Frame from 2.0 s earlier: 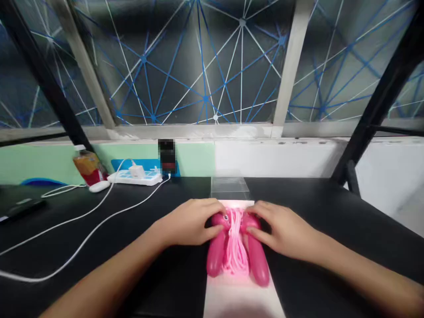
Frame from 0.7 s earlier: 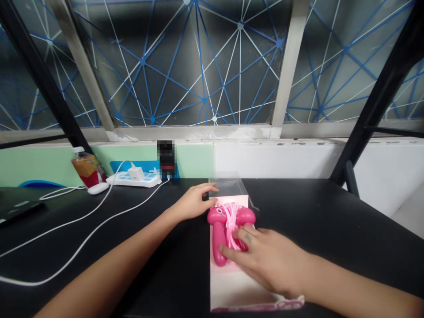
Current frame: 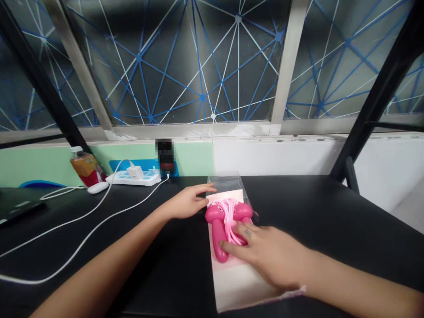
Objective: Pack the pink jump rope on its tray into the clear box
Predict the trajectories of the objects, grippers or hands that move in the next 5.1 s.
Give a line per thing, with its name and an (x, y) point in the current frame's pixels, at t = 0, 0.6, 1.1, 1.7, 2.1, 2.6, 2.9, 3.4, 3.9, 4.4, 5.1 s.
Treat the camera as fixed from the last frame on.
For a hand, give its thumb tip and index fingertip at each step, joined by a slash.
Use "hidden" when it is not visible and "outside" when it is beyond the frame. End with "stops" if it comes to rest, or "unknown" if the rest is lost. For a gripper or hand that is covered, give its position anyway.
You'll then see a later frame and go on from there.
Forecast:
pink jump rope: (229, 224) (233, 212) (233, 202) (230, 199) (230, 199) (230, 194) stops
pink and white cardboard tray: (237, 259) (235, 242) (233, 230) (233, 217) (232, 217) (233, 209) (233, 208) (233, 207) (230, 208) (229, 206) (231, 210)
clear plastic box: (227, 186) (233, 195) (235, 198) (232, 199) (232, 201) (232, 202) stops
left hand: (208, 201)/(219, 193) (215, 212)/(229, 202) (214, 213)/(229, 206) (218, 209)/(226, 206) (216, 238)/(228, 204) (218, 220)/(226, 201) (216, 218)/(221, 205) (216, 222)/(221, 209) (217, 216)/(220, 210) (217, 216)/(219, 211) (219, 220)/(219, 211)
right hand: (250, 255)/(222, 245) (241, 242)/(227, 228) (238, 284)/(232, 255) (251, 227)/(241, 209) (250, 221)/(243, 199) (255, 222)/(245, 202) (255, 218)/(248, 205) (259, 226)/(247, 209) (253, 220)/(248, 222) (250, 244)/(247, 225) (252, 221)/(244, 212)

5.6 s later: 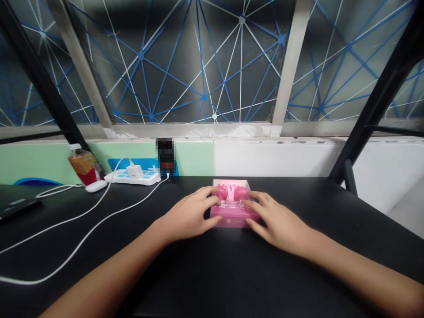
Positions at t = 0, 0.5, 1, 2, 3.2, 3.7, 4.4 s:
pink and white cardboard tray: (231, 208) (231, 208) (232, 209) (233, 209) (232, 209) (232, 209) (229, 227)
left hand: (220, 218)/(223, 206) (215, 220)/(221, 211) (215, 220)/(224, 205) (213, 214)/(219, 211) (217, 214)/(220, 210) (218, 210)/(222, 208) (217, 209)/(219, 205)
right hand: (251, 219)/(241, 204) (254, 221)/(243, 214) (254, 221)/(243, 211) (261, 220)/(244, 211) (254, 217)/(244, 210) (254, 213)/(246, 209) (260, 264)/(230, 251)

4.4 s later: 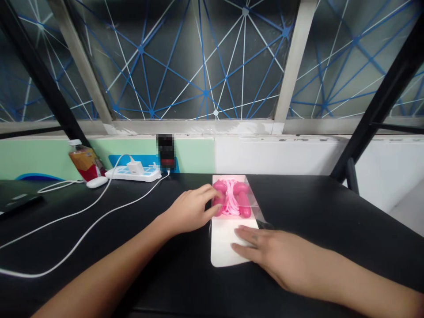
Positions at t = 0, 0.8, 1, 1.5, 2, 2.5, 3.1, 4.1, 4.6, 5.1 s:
pink jump rope: (231, 199) (236, 235) stops
pink and white cardboard tray: (231, 224) (238, 281) stops
clear plastic box: (234, 197) (231, 181) stops
left hand: (220, 206)/(222, 202) (219, 185)/(219, 176) (217, 189)/(215, 188) (219, 224)/(215, 216) (219, 224)/(217, 214) (217, 226)/(217, 215) (218, 226)/(219, 216) (219, 225)/(221, 215) stops
right hand: (263, 262)/(233, 249) (276, 300)/(257, 299) (260, 226)/(252, 219) (249, 224)/(244, 214) (250, 224)/(245, 213) (254, 226)/(245, 215) (255, 226)/(248, 216) (249, 225)/(245, 213) (251, 225)/(246, 207) (250, 224)/(245, 206)

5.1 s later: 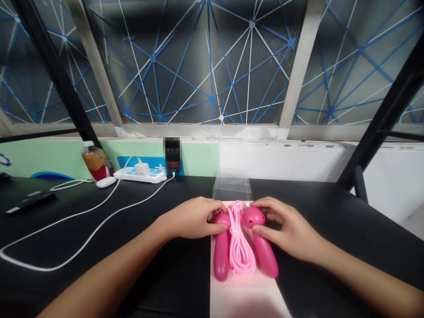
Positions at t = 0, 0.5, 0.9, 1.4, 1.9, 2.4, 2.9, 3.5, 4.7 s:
pink jump rope: (240, 239) (240, 241) (240, 241) (240, 239) (239, 237) (241, 230) (239, 224) (242, 221) (241, 218)
pink and white cardboard tray: (243, 284) (243, 284) (243, 284) (243, 284) (242, 281) (246, 270) (244, 260) (245, 252) (239, 250)
clear plastic box: (233, 186) (233, 186) (233, 186) (233, 186) (233, 186) (235, 184) (233, 185) (237, 192) (241, 200)
left hand: (226, 228)/(229, 217) (226, 228)/(228, 217) (225, 231)/(228, 219) (227, 228)/(227, 219) (228, 226)/(227, 216) (226, 199)/(228, 191) (219, 197)/(223, 189) (220, 207)/(229, 200) (219, 212)/(232, 206)
right hand: (256, 228)/(250, 210) (254, 229)/(249, 220) (254, 228)/(249, 221) (254, 225)/(247, 218) (245, 259)/(237, 239) (242, 263)/(230, 244) (242, 253)/(230, 238) (250, 243)/(232, 230) outside/(232, 286)

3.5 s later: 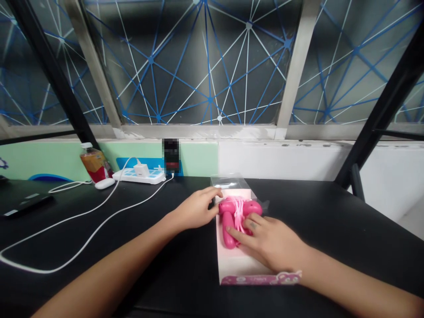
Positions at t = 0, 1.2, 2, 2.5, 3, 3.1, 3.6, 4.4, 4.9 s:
pink jump rope: (238, 219) (237, 216) (233, 200) (233, 199) (233, 199) (233, 200) (233, 199) (232, 195) (233, 194)
pink and white cardboard tray: (242, 249) (235, 247) (235, 216) (236, 214) (235, 215) (235, 215) (235, 215) (235, 208) (234, 207)
clear plastic box: (233, 191) (237, 198) (234, 200) stops
left hand: (217, 206)/(226, 198) (216, 210)/(228, 204) (219, 207)/(224, 209) (222, 232)/(230, 207) (221, 235)/(228, 207) (221, 234)/(228, 207) (221, 234)/(228, 206) (221, 217)/(227, 205) (219, 213)/(224, 207)
right hand: (246, 240)/(229, 228) outside/(228, 282) (255, 227)/(248, 212) (255, 216)/(250, 197) (255, 217)/(250, 198) (255, 216)/(250, 198) (255, 217)/(249, 200) (255, 224)/(248, 203) (258, 217)/(250, 206)

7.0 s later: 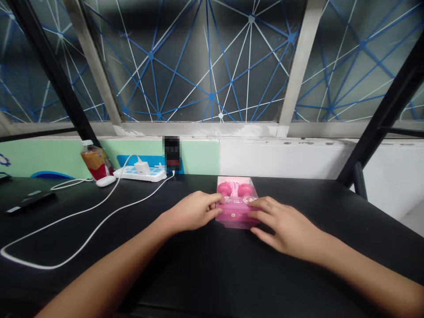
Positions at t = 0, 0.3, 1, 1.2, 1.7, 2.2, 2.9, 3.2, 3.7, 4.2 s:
left hand: (223, 210)/(224, 210) (223, 214)/(225, 213) (225, 217)/(220, 217) (225, 218)/(218, 218) (224, 218)/(216, 219) (225, 217)/(222, 215) (224, 217)/(232, 205) (224, 216)/(230, 204) (222, 213)/(231, 202) (218, 211)/(230, 202)
right hand: (256, 231)/(248, 220) (258, 221)/(250, 217) (258, 220)/(250, 219) (259, 220)/(250, 220) (259, 220)/(251, 221) (258, 219)/(250, 218) (260, 220)/(248, 208) (259, 219)/(248, 205) (261, 215)/(247, 203) (264, 217)/(247, 204)

